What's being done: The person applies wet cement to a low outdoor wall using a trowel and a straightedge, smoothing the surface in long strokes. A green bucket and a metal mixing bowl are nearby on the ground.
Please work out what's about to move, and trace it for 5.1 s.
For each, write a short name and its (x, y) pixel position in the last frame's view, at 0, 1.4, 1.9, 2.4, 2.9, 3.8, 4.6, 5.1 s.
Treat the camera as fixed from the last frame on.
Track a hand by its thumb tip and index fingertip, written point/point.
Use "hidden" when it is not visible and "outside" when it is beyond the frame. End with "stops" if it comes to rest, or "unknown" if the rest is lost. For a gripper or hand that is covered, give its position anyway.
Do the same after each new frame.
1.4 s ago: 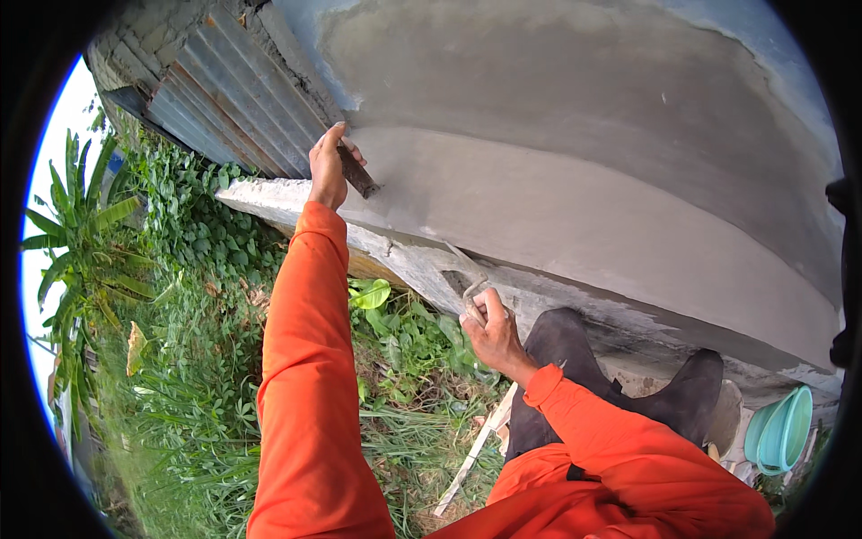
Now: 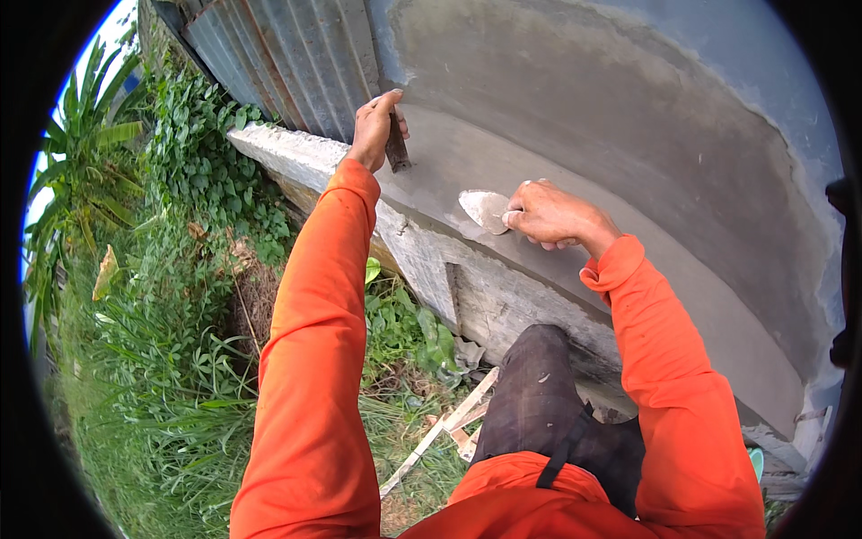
pointed steel trowel with pale handle: (501, 216) (536, 242) (527, 249) (482, 288) (479, 281) (486, 283) (534, 310) (536, 339)
right hand: (511, 224)/(525, 237) (543, 248)/(563, 264) (550, 256)/(566, 269) (476, 317)/(483, 301) (468, 303)/(475, 297) (475, 305)/(482, 298) (529, 334)/(537, 327) (532, 366)/(520, 359)

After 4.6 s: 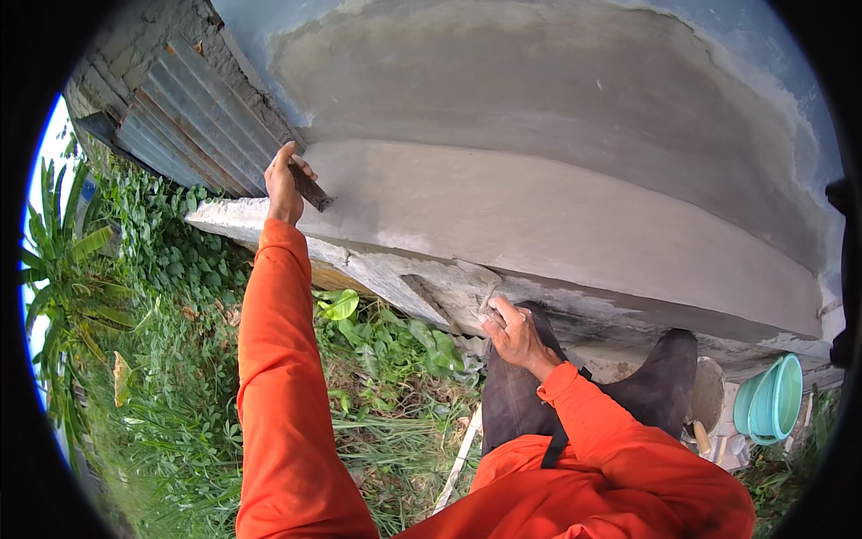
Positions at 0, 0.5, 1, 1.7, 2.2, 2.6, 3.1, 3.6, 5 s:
pointed steel trowel with pale handle: (486, 295) (491, 324) (475, 307) (531, 310) (519, 329) (442, 293) (418, 290) (341, 259) (345, 247)
right hand: (488, 320)/(495, 310) (492, 351)/(483, 347) (466, 313)/(461, 323) (524, 344)/(526, 333) (517, 359)/(516, 352) (450, 318)/(455, 309) (423, 313)/(433, 313) (339, 279)/(349, 277) (331, 242)/(338, 249)

